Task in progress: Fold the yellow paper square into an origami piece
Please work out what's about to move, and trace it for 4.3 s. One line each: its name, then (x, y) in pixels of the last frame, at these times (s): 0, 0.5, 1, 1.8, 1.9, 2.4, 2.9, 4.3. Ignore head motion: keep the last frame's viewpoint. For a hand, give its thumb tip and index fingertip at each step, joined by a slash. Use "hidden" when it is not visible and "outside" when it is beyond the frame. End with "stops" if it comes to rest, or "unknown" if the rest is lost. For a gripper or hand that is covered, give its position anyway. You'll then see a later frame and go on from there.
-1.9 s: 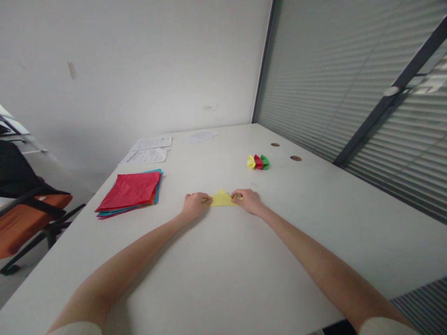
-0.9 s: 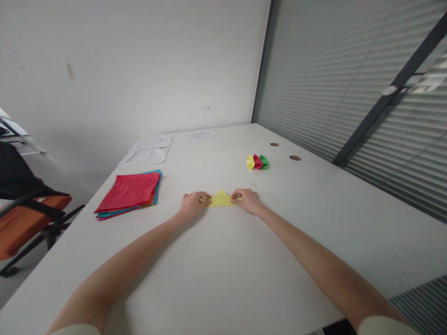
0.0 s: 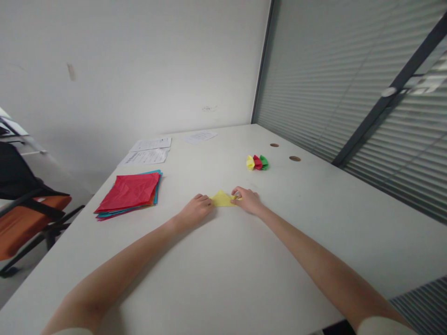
left hand: (211, 210)/(213, 212) (221, 220)/(219, 213) (223, 220)/(223, 207) (226, 223)/(223, 206) (226, 222)/(221, 205) (224, 221)/(219, 207) (222, 219)/(217, 209) (219, 217)/(214, 204)
right hand: (232, 201)/(233, 196) (232, 200)/(236, 196) (232, 199)/(236, 195) (236, 193)/(236, 191) (230, 199)/(228, 199) (222, 210)/(224, 206) (220, 213)/(221, 205) (227, 208)/(227, 203)

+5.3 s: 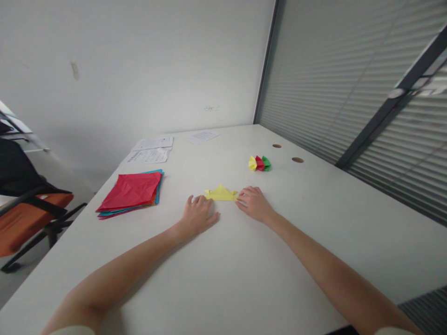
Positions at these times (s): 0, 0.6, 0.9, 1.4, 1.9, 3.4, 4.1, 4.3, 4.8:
yellow folded paper: (221, 195) (219, 199) (211, 196) (220, 200) (219, 199) (220, 198) (220, 202) stops
left hand: (217, 213)/(213, 202) (219, 215)/(220, 202) (220, 218)/(223, 208) (212, 209)/(216, 201) (209, 203)/(213, 202) (210, 202)/(211, 202) (210, 199)/(208, 205) (210, 199)/(208, 203) (213, 203)/(210, 201)
right hand: (236, 203)/(236, 202) (228, 210)/(233, 211) (225, 214)/(223, 210) (232, 209)/(230, 208) (230, 207)/(229, 207) (231, 205)/(231, 205) (230, 200)/(231, 201) (230, 199)/(231, 200) (230, 199)/(235, 200)

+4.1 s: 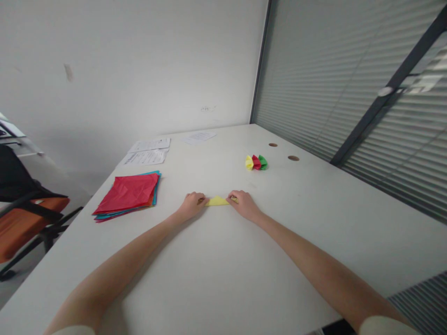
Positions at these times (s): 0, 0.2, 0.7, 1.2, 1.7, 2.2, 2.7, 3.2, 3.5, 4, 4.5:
yellow folded paper: (217, 201) (217, 201) (219, 202) (217, 202) (218, 199) (213, 195) (212, 197) (213, 198) (214, 198) (207, 194) (208, 194)
left hand: (208, 199)/(205, 204) (207, 199)/(205, 203) (210, 203)/(207, 200) (211, 206)/(207, 203) (210, 196)/(206, 198) (215, 198)/(216, 201) (209, 192)/(211, 196) (211, 195)/(210, 202) (212, 196)/(213, 199) (216, 200)/(213, 206) (216, 200)/(216, 201)
right hand: (227, 199)/(228, 201) (227, 199)/(228, 200) (227, 199)/(232, 199) (226, 202)/(228, 203) (227, 197)/(227, 201) (222, 199)/(221, 202) (219, 202)/(222, 211) (219, 203)/(220, 210) (219, 202)/(220, 210) (217, 203)/(222, 211) (217, 204)/(223, 214)

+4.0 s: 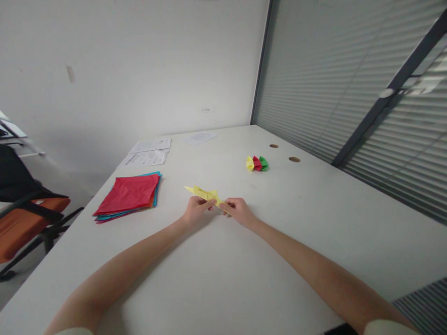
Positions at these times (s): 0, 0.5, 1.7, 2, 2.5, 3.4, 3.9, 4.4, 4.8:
left hand: (217, 201)/(214, 207) (217, 201)/(217, 203) (211, 194)/(206, 200) (210, 194)/(202, 201) (208, 192)/(201, 198) (208, 195)/(206, 196) (217, 205)/(214, 203) (211, 198)/(210, 197) (218, 205)/(219, 203)
right hand: (218, 205)/(222, 213) (218, 206)/(224, 215) (217, 210)/(225, 213) (217, 212)/(226, 213) (219, 209)/(226, 212) (219, 208)/(225, 213) (219, 207)/(218, 207) (224, 208)/(216, 205) (223, 206)/(220, 206)

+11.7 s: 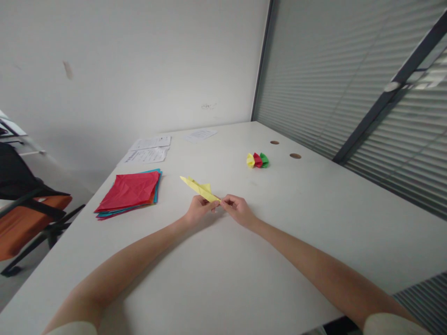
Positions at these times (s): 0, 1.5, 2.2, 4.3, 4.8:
yellow folded paper: (203, 191) (206, 214) (205, 215) (204, 206) (204, 206)
left hand: (221, 202)/(221, 204) (222, 200)/(223, 205) (220, 205)/(223, 205) (214, 192)/(214, 201) (216, 192)/(215, 201)
right hand: (221, 203)/(221, 208) (224, 195)/(222, 199) (225, 204)/(218, 204) (212, 301)/(186, 291) unknown

